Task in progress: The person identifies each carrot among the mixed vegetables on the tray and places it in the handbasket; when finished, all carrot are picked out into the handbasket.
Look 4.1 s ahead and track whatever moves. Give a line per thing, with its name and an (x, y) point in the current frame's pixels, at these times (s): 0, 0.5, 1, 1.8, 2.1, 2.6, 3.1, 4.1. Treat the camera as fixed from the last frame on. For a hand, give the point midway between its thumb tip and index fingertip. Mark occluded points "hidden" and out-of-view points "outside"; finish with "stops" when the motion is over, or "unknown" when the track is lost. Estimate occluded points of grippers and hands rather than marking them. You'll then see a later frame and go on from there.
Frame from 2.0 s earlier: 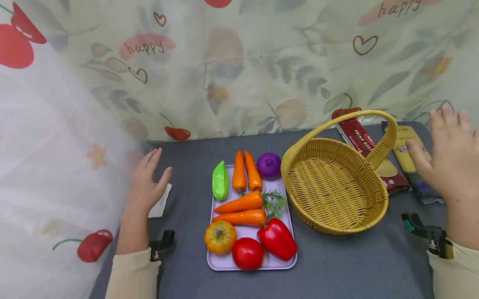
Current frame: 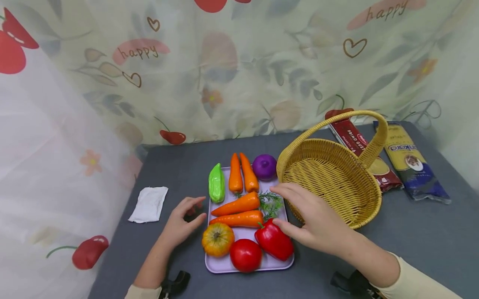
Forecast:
orange carrot with green leaves: (239, 204) (239, 204) (238, 205) (238, 198) (237, 194) (252, 192) (298, 182) (357, 152)
right hand: (270, 204) (250, 200) (248, 195) (249, 196) (251, 194) (269, 197) (317, 188) (371, 160)

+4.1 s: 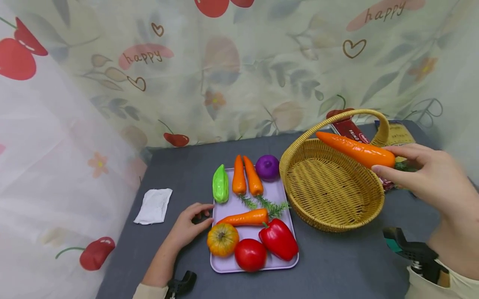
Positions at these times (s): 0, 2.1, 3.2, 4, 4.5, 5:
orange carrot with green leaves: (359, 151) (319, 176) stops
right hand: (373, 159) (334, 170) (320, 182) (260, 204) (253, 205) (253, 209)

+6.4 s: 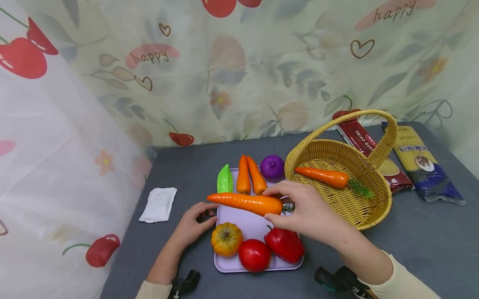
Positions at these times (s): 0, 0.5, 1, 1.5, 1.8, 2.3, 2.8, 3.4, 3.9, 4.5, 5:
orange carrot with green leaves: (249, 203) (281, 189) (322, 172) (361, 164) (370, 159) (349, 156) (341, 155) (332, 163) (331, 166) (331, 176) (331, 176)
right hand: (263, 205) (294, 195) (334, 178) (373, 169) (378, 164) (356, 161) (345, 158) (337, 165) (338, 163) (348, 154) (350, 163)

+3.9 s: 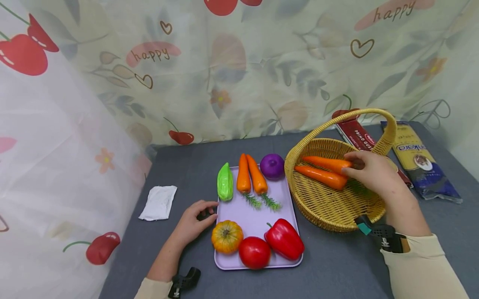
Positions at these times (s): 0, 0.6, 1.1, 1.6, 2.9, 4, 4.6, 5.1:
orange carrot with green leaves: (331, 164) (331, 175) stops
orange carrot with green leaves: (257, 176) (257, 176) (257, 176) (257, 176) (256, 175) (253, 178) (254, 168) (295, 163)
right hand: (338, 161) (348, 153) (350, 161) (287, 178) (258, 183) (258, 188) (267, 178) (315, 173)

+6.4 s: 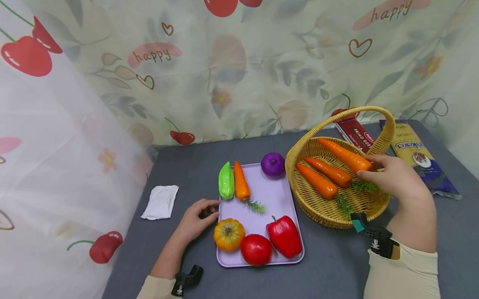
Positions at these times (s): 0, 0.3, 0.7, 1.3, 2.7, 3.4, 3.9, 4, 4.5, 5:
orange carrot with green leaves: (348, 156) (344, 164) (345, 165) (345, 171) stops
orange carrot with green leaves: (241, 183) (241, 183) (241, 183) (241, 183) (241, 183) (237, 182) (237, 181) (236, 177) (253, 172) (320, 174)
right hand: (358, 163) (354, 166) (355, 163) (350, 143) (233, 185) (239, 187) (242, 184) (243, 177) (264, 168) (330, 177)

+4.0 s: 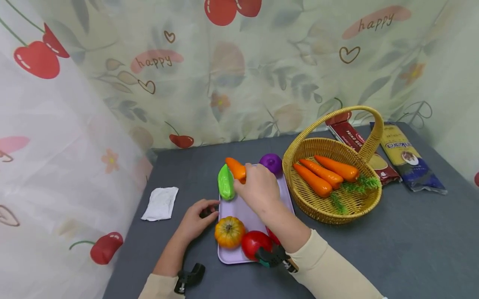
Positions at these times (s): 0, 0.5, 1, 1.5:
orange carrot with green leaves: (238, 170) (256, 158) (316, 160) (359, 165)
right hand: (242, 176) (264, 164) (325, 170) (371, 171)

